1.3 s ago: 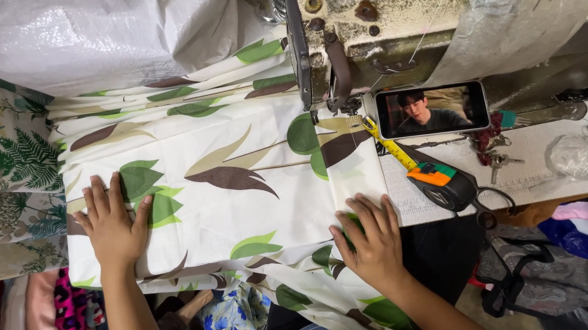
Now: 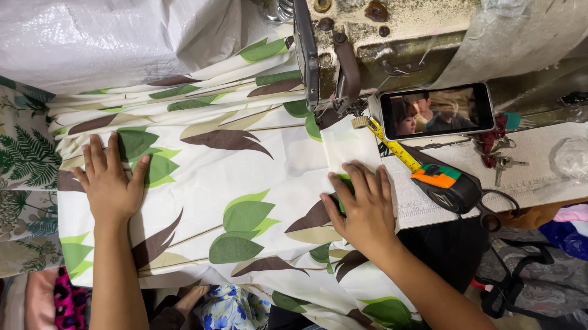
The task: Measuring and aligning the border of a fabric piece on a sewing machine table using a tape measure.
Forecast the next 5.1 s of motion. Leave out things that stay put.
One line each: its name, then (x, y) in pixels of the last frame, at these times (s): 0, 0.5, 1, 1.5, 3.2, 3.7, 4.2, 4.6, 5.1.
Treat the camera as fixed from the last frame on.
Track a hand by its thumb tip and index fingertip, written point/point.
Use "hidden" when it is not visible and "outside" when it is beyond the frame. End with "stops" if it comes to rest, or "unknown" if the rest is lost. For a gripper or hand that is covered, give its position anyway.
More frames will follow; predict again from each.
white fabric with green and brown leaf print: (234, 183) (207, 188) (195, 198) (194, 197) (242, 212) (257, 208) (245, 207) (244, 190) (230, 191)
black, orange and green tape measure: (444, 185) (444, 185) (444, 185) (444, 185) (444, 185) (444, 185) (444, 185) (444, 185) (466, 219)
right hand: (324, 194)/(331, 177) (316, 180)/(323, 162) (311, 170)/(315, 153) (310, 169)/(316, 145) unknown

